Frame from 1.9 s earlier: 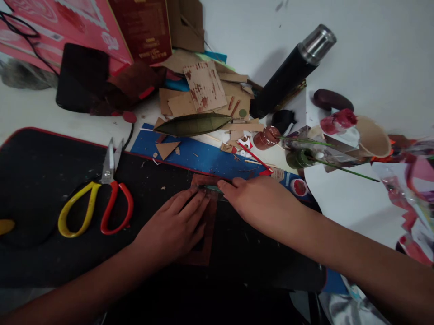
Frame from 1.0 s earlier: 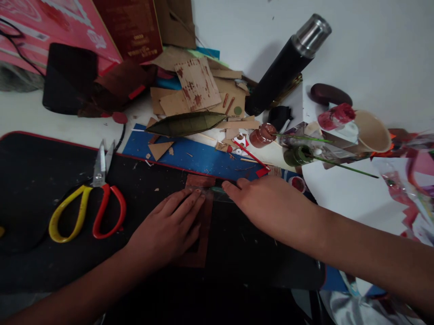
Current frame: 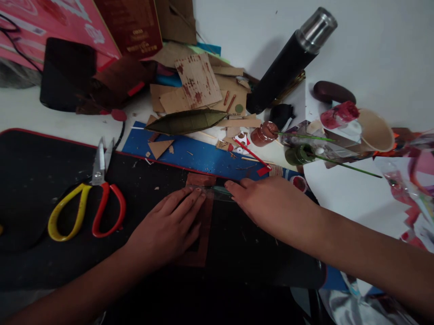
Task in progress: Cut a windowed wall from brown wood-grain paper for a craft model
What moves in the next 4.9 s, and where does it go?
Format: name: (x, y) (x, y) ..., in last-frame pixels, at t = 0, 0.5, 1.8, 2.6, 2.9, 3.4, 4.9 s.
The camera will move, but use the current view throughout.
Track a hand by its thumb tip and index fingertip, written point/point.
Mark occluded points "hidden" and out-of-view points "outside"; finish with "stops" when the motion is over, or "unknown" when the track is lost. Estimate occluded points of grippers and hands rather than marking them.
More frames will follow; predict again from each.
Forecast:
dark green craft knife: (222, 190) (224, 191) (218, 190) (211, 188) (217, 190) (222, 191) (228, 201)
small clear ruler: (212, 196) (213, 196) (212, 196) (211, 196) (212, 196) (212, 196) (203, 206)
left hand: (198, 220)/(206, 197) (198, 220)/(205, 197) (200, 221)/(206, 199) (199, 221)/(204, 198) (199, 221)/(205, 198) (201, 221)/(206, 197) (165, 194)/(195, 178)
right hand: (249, 194)/(232, 189) (247, 195)/(235, 190) (236, 194)/(225, 185) (233, 191)/(222, 186) (243, 193)/(227, 187) (254, 198)/(231, 190) (226, 215)/(226, 192)

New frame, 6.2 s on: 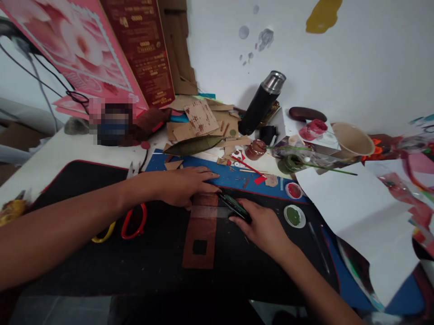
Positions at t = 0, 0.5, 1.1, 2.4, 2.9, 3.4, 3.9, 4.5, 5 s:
brown wood-grain paper strip with window: (202, 227) (205, 226) (210, 219) (209, 212) (214, 210) stops
small clear ruler: (210, 212) (211, 211) (215, 198) (213, 210) (212, 210) (211, 208) stops
left hand: (188, 204)/(220, 192) (184, 218)/(196, 192) (191, 224)/(190, 195) (190, 213)/(188, 184) (192, 215)/(197, 205) (191, 210)/(196, 201) (191, 205)/(196, 199) (185, 208)/(197, 199) (185, 206)/(196, 198)
right hand: (232, 217)/(232, 203) (232, 216)/(233, 204) (237, 210)/(237, 202) (233, 214)/(236, 211) (234, 209)/(234, 203) (234, 214)/(236, 209) (235, 216)/(234, 206) stops

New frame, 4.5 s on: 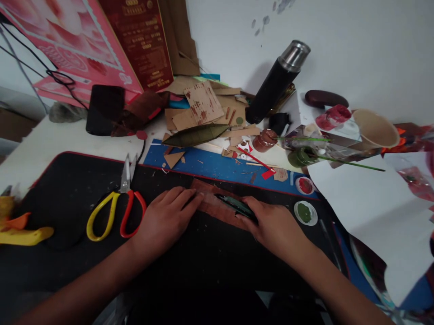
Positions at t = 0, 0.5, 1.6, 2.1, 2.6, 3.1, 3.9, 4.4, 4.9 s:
dark green craft knife: (237, 205) (237, 206) (236, 204) (236, 203) (237, 203) (242, 202) (221, 193) (220, 194) (217, 192)
left hand: (188, 205)/(201, 195) (187, 203)/(199, 194) (191, 206)/(202, 196) (195, 205)/(203, 198) (195, 204)/(203, 198) (195, 207)/(204, 199) (196, 212)/(206, 200) stops
right hand: (242, 215)/(239, 204) (242, 215)/(241, 205) (241, 214)/(241, 206) (241, 214)/(240, 205) (242, 214)/(241, 205) (242, 212)/(240, 205) (231, 203)/(225, 191) (230, 202)/(225, 191) (237, 201)/(227, 193)

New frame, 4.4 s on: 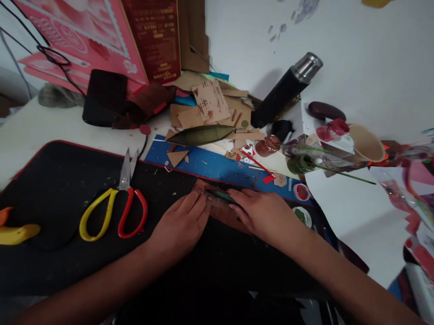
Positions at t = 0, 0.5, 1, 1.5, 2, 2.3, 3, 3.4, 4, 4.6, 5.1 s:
right hand: (234, 205)/(228, 193) (240, 204)/(230, 196) (244, 207)/(230, 195) (248, 208)/(236, 198) (238, 204)/(231, 195) (238, 204)/(230, 194) (244, 206)/(228, 194) (247, 208)/(231, 195) (246, 205)/(239, 200) (244, 205)/(238, 201) (249, 206)/(241, 202)

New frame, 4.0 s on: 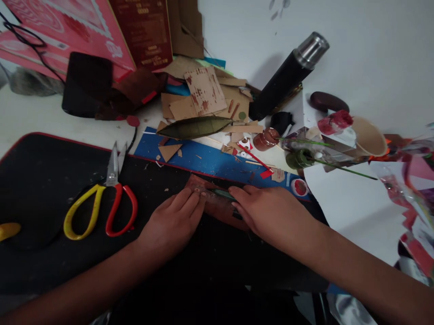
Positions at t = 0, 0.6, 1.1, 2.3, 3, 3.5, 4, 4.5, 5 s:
dark green craft knife: (224, 193) (224, 194) (225, 194) (220, 191) (216, 190) (210, 189) (216, 191) (219, 193) (227, 193)
right hand: (242, 202)/(235, 196) (239, 202)/(234, 197) (244, 202)/(237, 199) (236, 200)/(229, 195) (231, 199)/(225, 194) (232, 198)/(225, 194) (240, 199)/(230, 196) (241, 202)/(233, 198) (245, 201)/(238, 199)

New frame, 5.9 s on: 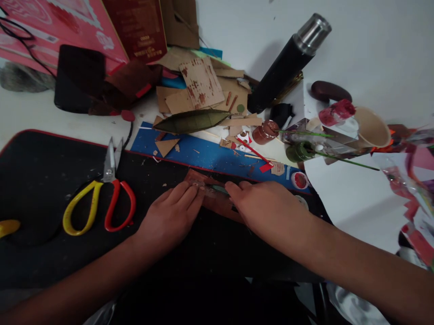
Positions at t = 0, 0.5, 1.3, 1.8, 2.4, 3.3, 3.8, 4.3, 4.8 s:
right hand: (246, 199)/(232, 192) (240, 196)/(235, 193) (234, 194)/(228, 190) (230, 193)/(225, 190) (238, 194)/(227, 190) (242, 197)/(230, 192) (245, 200)/(231, 193) (246, 200)/(234, 194) (242, 195)/(236, 191)

